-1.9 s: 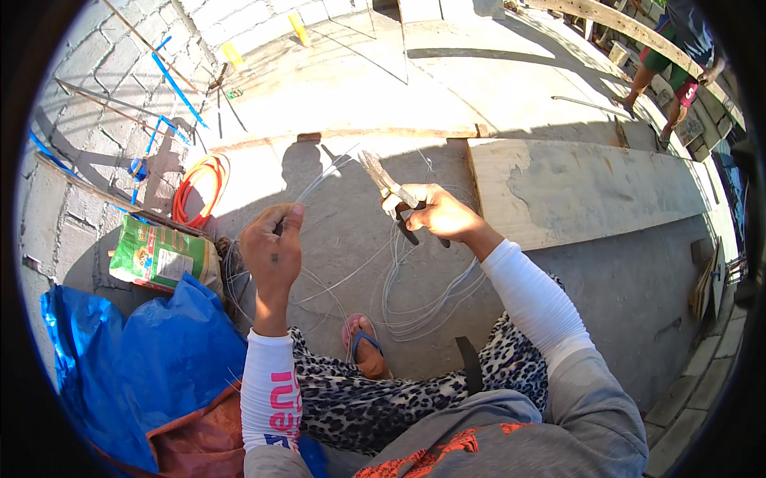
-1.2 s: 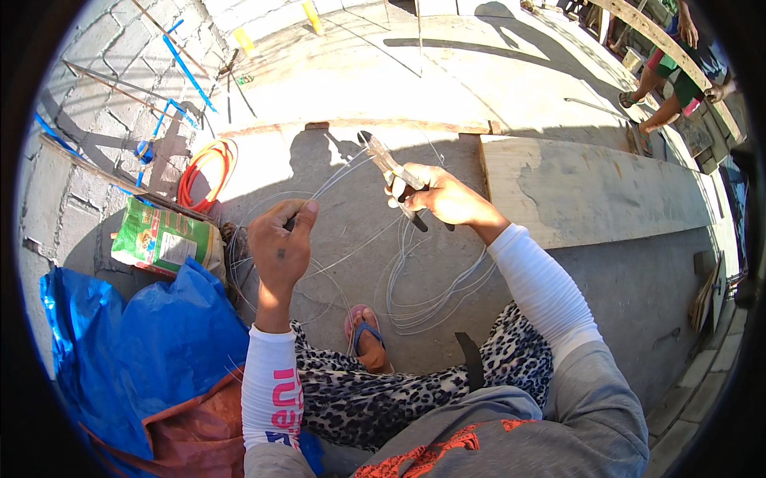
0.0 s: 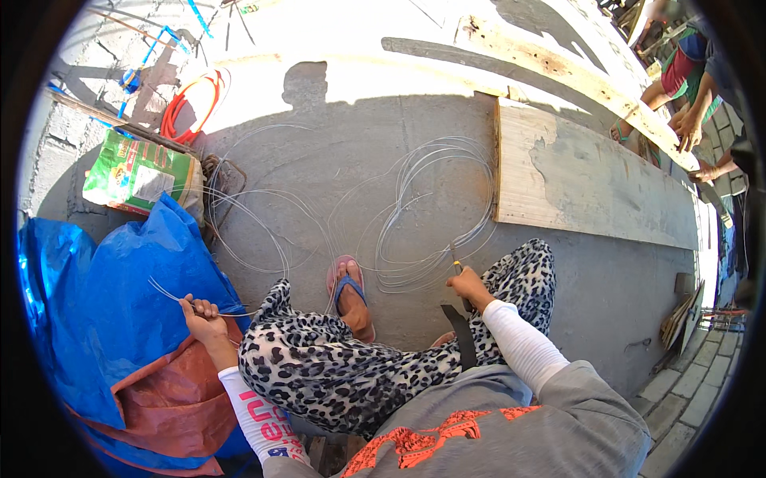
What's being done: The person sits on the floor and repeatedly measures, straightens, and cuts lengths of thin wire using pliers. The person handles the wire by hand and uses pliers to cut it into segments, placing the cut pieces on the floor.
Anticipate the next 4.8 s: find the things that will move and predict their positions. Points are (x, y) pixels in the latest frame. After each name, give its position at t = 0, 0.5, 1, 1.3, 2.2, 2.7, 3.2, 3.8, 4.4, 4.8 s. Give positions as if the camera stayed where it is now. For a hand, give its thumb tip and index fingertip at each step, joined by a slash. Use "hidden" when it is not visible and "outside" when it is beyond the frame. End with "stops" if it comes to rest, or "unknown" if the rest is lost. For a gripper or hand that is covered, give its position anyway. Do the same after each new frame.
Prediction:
black-handled pliers: (458, 266) (453, 284) (448, 301) stops
bundle of cut wire lengths: (269, 245) (296, 230) (345, 201) stops
long coil of thin wire: (436, 209) (436, 209) (437, 214) (435, 221) (456, 225) (440, 234) (430, 238) (454, 226) (455, 242) (455, 244)
left hand: (178, 299)/(188, 294) (217, 352)/(224, 350) (209, 371)/(211, 367) (225, 320)/(218, 306) (396, 265)/(397, 253) (337, 257)/(342, 250) (300, 330)/(306, 321) (405, 315)/(399, 280) (452, 357)/(456, 336) (456, 356)/(447, 336)
right hand: (449, 279)/(457, 272) (429, 266)/(434, 256) (399, 275)/(395, 269) (402, 297)/(399, 291) (415, 290)/(421, 277) (475, 272)/(484, 277) (462, 253)/(461, 255) (471, 250)/(445, 249) (405, 360)/(387, 352) (400, 362)/(383, 351)

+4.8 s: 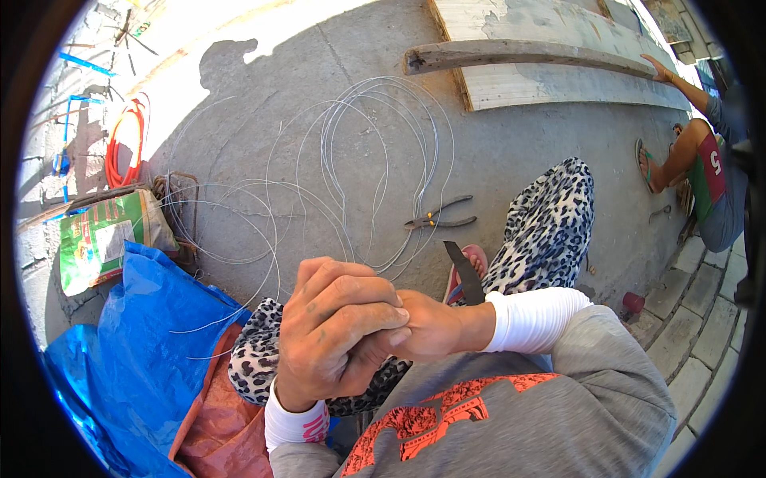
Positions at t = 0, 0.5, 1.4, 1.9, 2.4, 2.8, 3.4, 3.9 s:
long coil of thin wire: (383, 170) (389, 168) (383, 170) (357, 196) hidden (324, 189) (357, 127) (302, 161)
left hand: (418, 335)/(394, 313) (396, 283)/(370, 285) (261, 291)/(246, 287) (149, 274)/(150, 258) (253, 153)/(228, 136) (304, 180)/(288, 172) (350, 76)/(339, 85) (248, 130)/(247, 138)
right hand: (361, 346)/(335, 339) (340, 306)/(326, 308) (376, 237)/(378, 235) (210, 369)/(214, 376) unknown

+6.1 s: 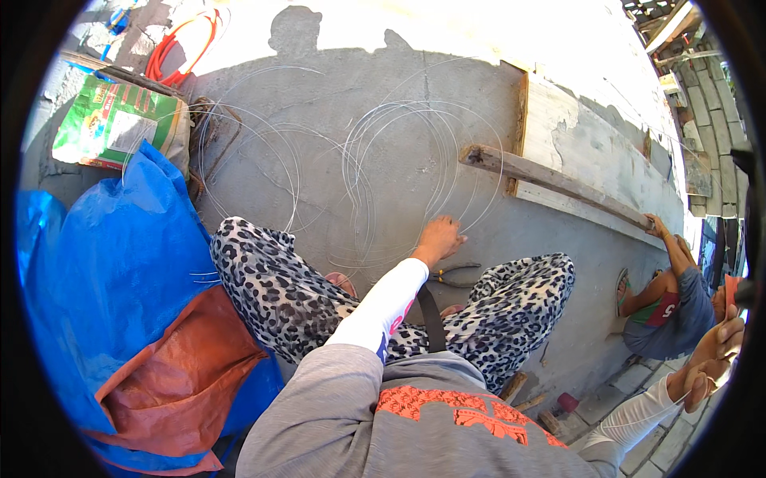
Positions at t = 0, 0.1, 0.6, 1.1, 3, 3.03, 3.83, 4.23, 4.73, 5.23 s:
long coil of thin wire: (407, 173) (408, 174) (415, 196) (451, 249) (539, 298) (534, 296) (548, 298) (559, 290) (570, 289) (467, 246)
left hand: (460, 233)/(457, 224) (457, 229)/(455, 221) (404, 232)/(409, 226) outside outside outside (645, 98)/(642, 77) unknown
right hand: (705, 382)/(719, 360) (684, 376)/(693, 376) (558, 275)/(567, 276) (479, 322)/(486, 262) (651, 328)/(645, 327) (649, 330)/(643, 328) (694, 285)/(688, 267) unknown

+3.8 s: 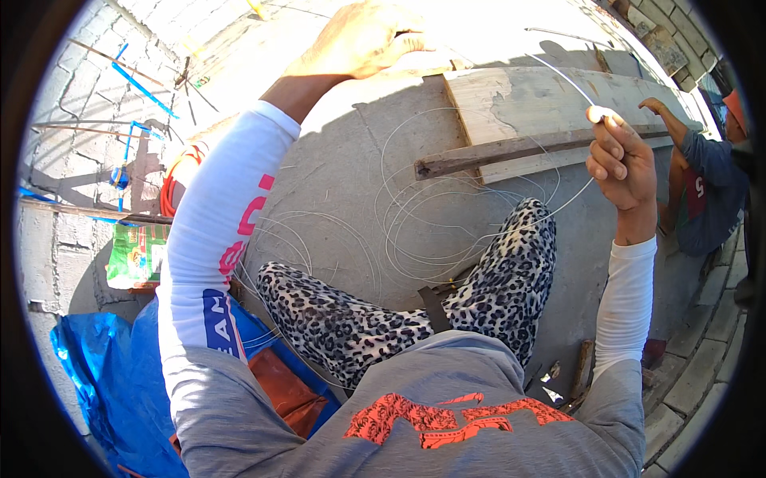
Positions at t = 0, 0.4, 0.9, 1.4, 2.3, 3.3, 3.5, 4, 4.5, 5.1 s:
long coil of thin wire: (455, 221) (369, 196) (351, 189) (286, 198) (327, 161) (326, 168) (324, 154) (353, 155) (371, 148) (379, 154)
left hand: (414, 45)/(413, 33) outside outside (166, 23)/(156, 25) (196, 105)/(218, 109) (243, 73)/(241, 78) (332, 66)/(320, 63) outside (315, 79)/(319, 48) outside
right hand: (610, 115)/(584, 108) outside (280, 42)/(267, 55) (246, 103)/(245, 110) (276, 202)/(265, 185) (371, 149)/(375, 175) (404, 82)/(398, 113) (431, 129)/(438, 159) (427, 118)/(434, 154) (474, 129)/(467, 164)

